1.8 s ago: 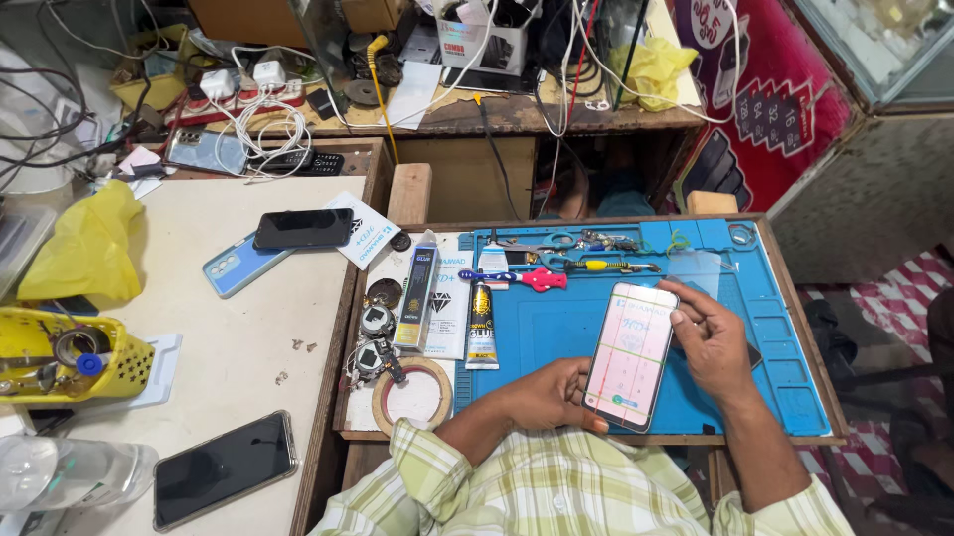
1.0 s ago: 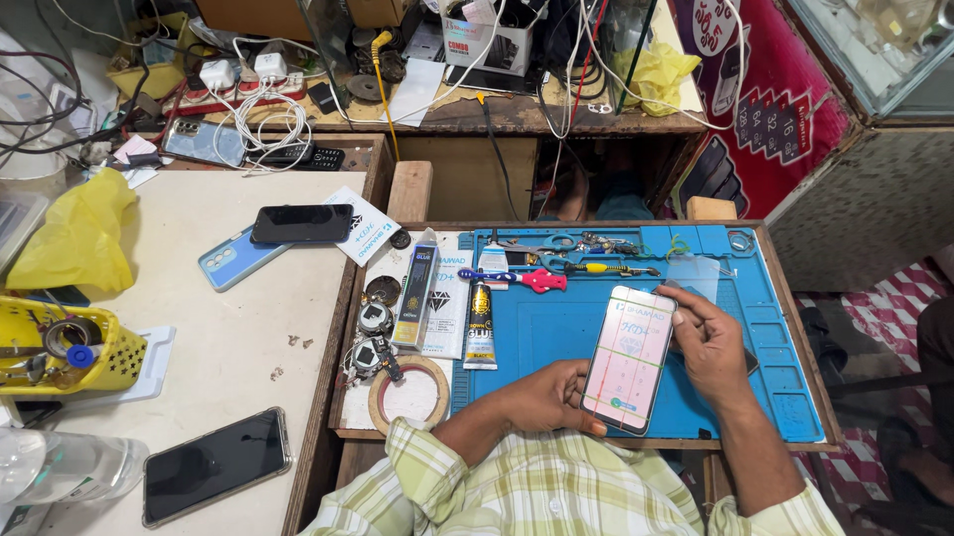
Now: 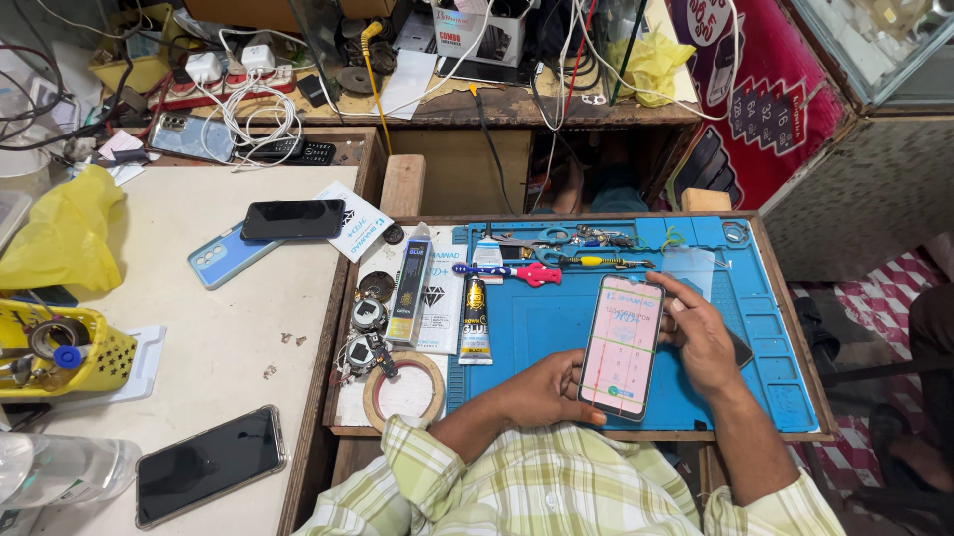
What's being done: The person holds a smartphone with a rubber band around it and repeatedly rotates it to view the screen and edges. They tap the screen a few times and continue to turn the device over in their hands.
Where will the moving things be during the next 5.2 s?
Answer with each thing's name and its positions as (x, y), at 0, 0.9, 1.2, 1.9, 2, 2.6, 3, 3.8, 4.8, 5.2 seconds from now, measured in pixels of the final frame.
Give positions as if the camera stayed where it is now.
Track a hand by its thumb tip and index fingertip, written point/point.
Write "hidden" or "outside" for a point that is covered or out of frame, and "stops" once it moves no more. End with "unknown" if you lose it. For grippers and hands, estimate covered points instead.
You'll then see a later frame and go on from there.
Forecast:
smartphone wrapped with rubber bands: (622, 348) (616, 346) (611, 346) (644, 320) (645, 319) (633, 321) (626, 326) (632, 326) stops
left hand: (601, 420)/(619, 372) (606, 455)/(598, 364) (604, 451)/(596, 362) (599, 393)/(594, 353) (596, 387)/(594, 361) (596, 394)/(593, 378) (600, 410)/(597, 394) (597, 391)/(599, 374) (597, 381)/(601, 366) (594, 383)/(598, 373)
right hand: (672, 302)/(649, 278) (677, 330)/(631, 278) (679, 326)/(620, 285) (721, 314)/(675, 269) (722, 314)/(677, 270) (705, 313)/(655, 273) (696, 312)/(639, 273) (693, 311)/(651, 269) (693, 308)/(665, 269) (689, 309)/(668, 269)

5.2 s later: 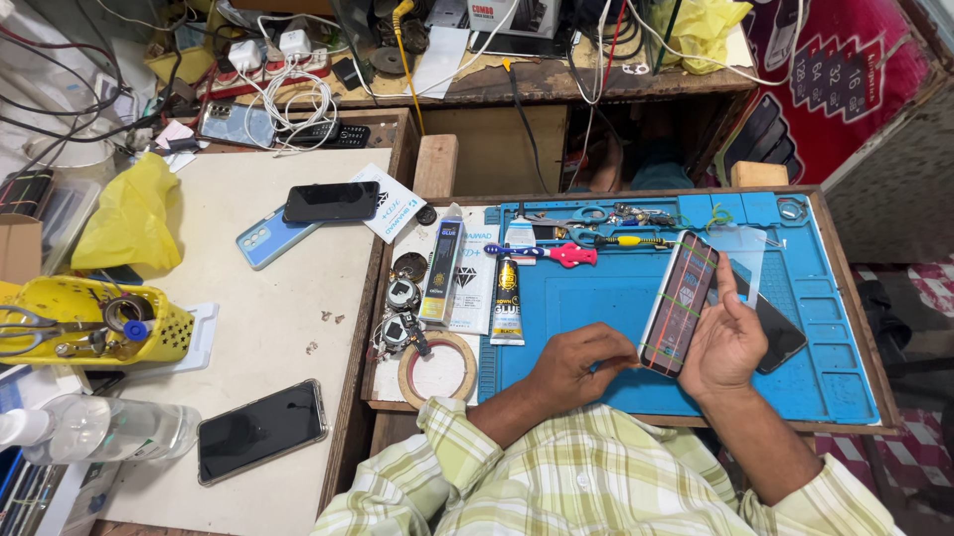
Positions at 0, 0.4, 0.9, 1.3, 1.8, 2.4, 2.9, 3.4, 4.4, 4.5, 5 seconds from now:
smartphone wrapped with rubber bands: (678, 304) (677, 305) (676, 303) (661, 307) (661, 312) (661, 311) (653, 313) (654, 313) (649, 314) (646, 315) (656, 298)
left hand: (630, 366)/(635, 356) (631, 366)/(636, 355) (626, 362)/(626, 352) (621, 368)/(622, 347) (636, 387)/(639, 354) (637, 382)/(639, 359) (631, 386)/(639, 376) (625, 380)/(625, 375) (619, 371)/(613, 347) stops
right hand: (735, 292)/(714, 249) (732, 292)/(710, 251) (721, 292)/(708, 247) (687, 299)/(687, 263) (714, 299)/(666, 268) (722, 298)/(671, 266) (712, 297)/(664, 269) (710, 296)/(664, 268) (697, 298)/(669, 273) (693, 296)/(657, 274) (709, 303)/(695, 255)

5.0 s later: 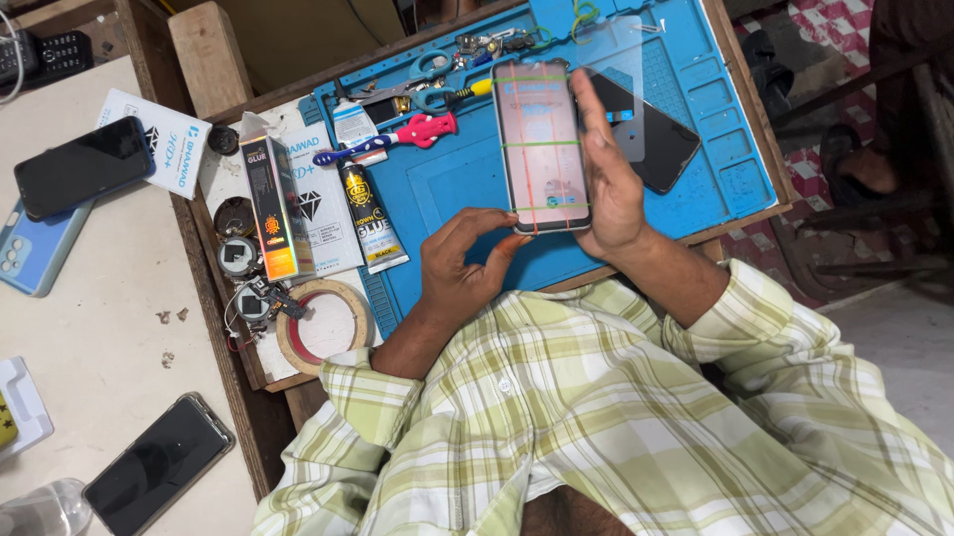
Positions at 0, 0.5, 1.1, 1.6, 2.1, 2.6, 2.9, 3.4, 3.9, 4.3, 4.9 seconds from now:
smartphone wrapped with rubber bands: (541, 146) (560, 137) (537, 142) (546, 130) (545, 125) (546, 124) (547, 124) (547, 123) (537, 131) (530, 133) (525, 130)
left hand: (523, 237)/(509, 219) (533, 240)/(513, 229) (544, 249)/(492, 152) (548, 226)/(506, 151) (545, 221)/(507, 142) (543, 219)/(506, 142) (543, 219)/(507, 142) (542, 220)/(506, 142) (534, 226)/(495, 154) (531, 232)/(489, 159) (532, 234)/(487, 158)
right hand: (596, 133)/(572, 75) (611, 160)/(599, 67) (577, 175)/(561, 75) (566, 189)/(566, 75) (566, 181)/(569, 67) (565, 181)/(571, 65) (566, 180)/(571, 65) (567, 183)/(573, 67) (559, 191)/(565, 79) (553, 195)/(557, 78) (572, 212)/(560, 85)

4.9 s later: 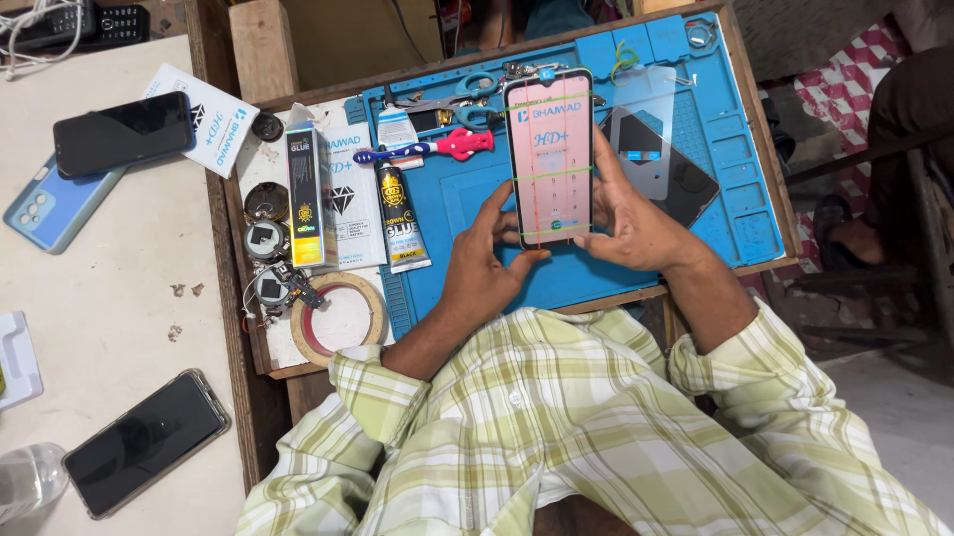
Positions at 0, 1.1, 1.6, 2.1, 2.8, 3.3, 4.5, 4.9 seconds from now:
smartphone wrapped with rubber bands: (552, 158) (547, 165) (550, 172) (557, 172) (562, 196) (562, 195) stops
left hand: (544, 256)/(512, 179) (553, 263)/(507, 174) (555, 265)/(505, 170) (552, 259)/(510, 169) (562, 282)/(513, 172) (560, 280)/(513, 175) stops
right hand: (586, 241)/(590, 120) (583, 234)/(575, 126) (610, 194)/(571, 136) (610, 188)/(565, 141) (608, 186)/(561, 132) (604, 182)/(567, 124) (614, 171)/(542, 150) (611, 176)/(538, 153)

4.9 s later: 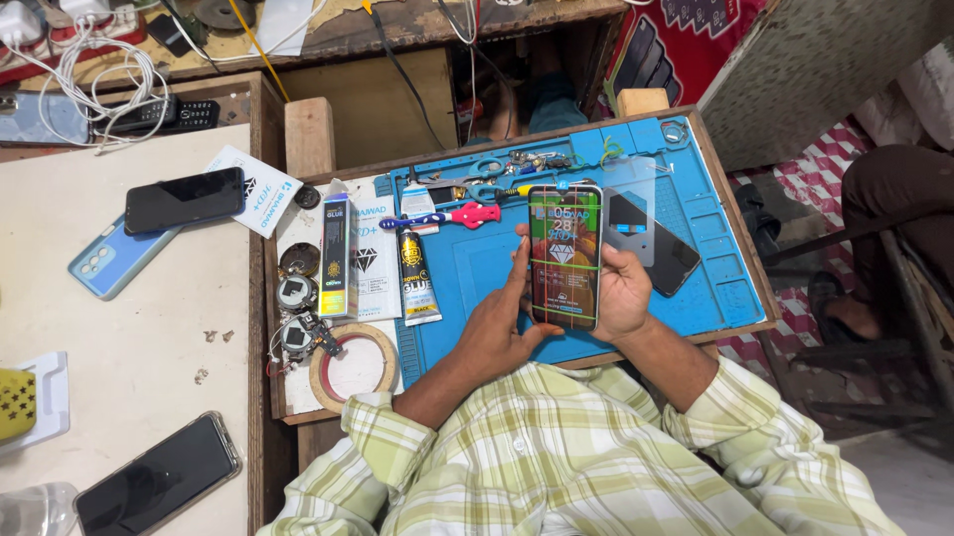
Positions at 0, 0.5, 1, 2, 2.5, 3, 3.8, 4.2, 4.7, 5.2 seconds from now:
smartphone wrapped with rubber bands: (565, 256) (564, 256) (560, 256) (562, 256) (563, 256) (560, 272) (548, 250) (549, 253) (544, 240) (546, 239)
left hand: (560, 335)/(517, 237) (562, 337)/(517, 238) (562, 338)/(510, 235) (563, 339)/(513, 236) (561, 338)/(510, 235) (546, 355)/(529, 241) (554, 325)/(526, 250) (557, 328)/(538, 251) (556, 316)/(536, 237) (552, 278)/(537, 213)
right hand: (605, 245)/(540, 225) (605, 244)/(544, 232) (611, 243)/(543, 241) (614, 245)/(543, 238) (610, 251)/(551, 235) (644, 274)/(564, 212) (544, 298)/(562, 215) (538, 305)/(553, 217) (532, 287)/(543, 206) (522, 298)/(522, 206)

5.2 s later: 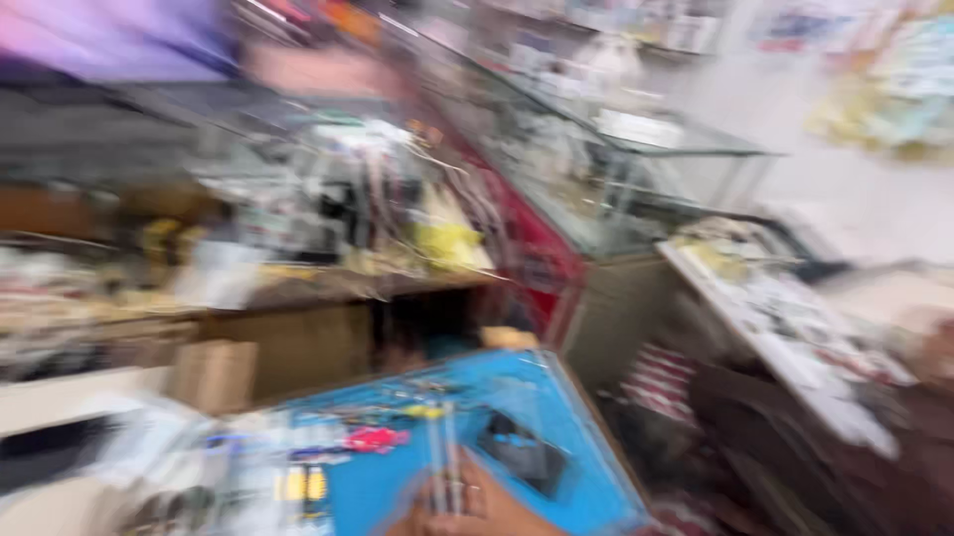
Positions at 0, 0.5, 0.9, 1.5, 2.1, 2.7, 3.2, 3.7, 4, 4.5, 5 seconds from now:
smartphone wrapped with rubber bands: (443, 462) (443, 482) (451, 460) (449, 454) (443, 455) (440, 454) (441, 453) (439, 453) (434, 452) (435, 452) (443, 467)
left hand: (452, 505)/(434, 437) outside/(436, 470) outside/(432, 476) outside/(426, 470) outside/(423, 474) outside/(419, 473) outside/(416, 470) outside/(417, 469) outside/(414, 469) outside/(402, 464) outside/(409, 471)
right hand: (421, 528)/(418, 430) outside/(440, 437) (444, 527)/(461, 432) (440, 518)/(464, 434) (433, 511)/(458, 441) (429, 511)/(457, 432) (424, 516)/(461, 435) (426, 515)/(455, 436) (425, 515)/(453, 434) (424, 519)/(465, 418) (495, 479)/(462, 438)

